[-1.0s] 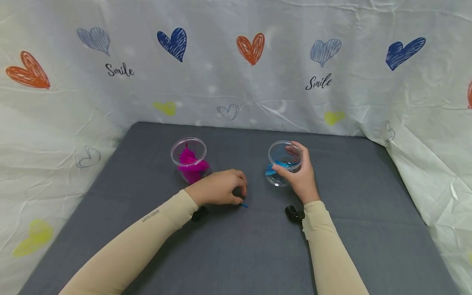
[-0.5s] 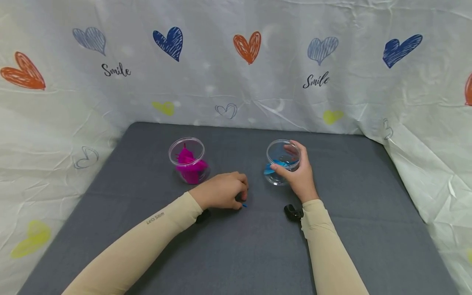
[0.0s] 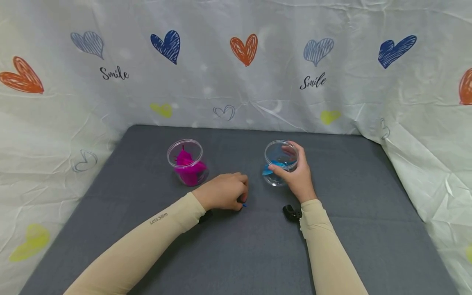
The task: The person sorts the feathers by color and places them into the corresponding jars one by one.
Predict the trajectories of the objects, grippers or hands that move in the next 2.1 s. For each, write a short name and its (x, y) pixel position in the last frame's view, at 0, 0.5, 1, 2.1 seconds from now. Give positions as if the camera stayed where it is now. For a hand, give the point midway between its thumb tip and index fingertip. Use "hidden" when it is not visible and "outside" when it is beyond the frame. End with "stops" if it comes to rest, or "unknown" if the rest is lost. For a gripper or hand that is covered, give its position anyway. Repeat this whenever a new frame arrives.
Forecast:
small blue feather: (244, 205) (246, 186) (248, 164) (273, 159)
left hand: (227, 202) (235, 185) (251, 151) (271, 144)

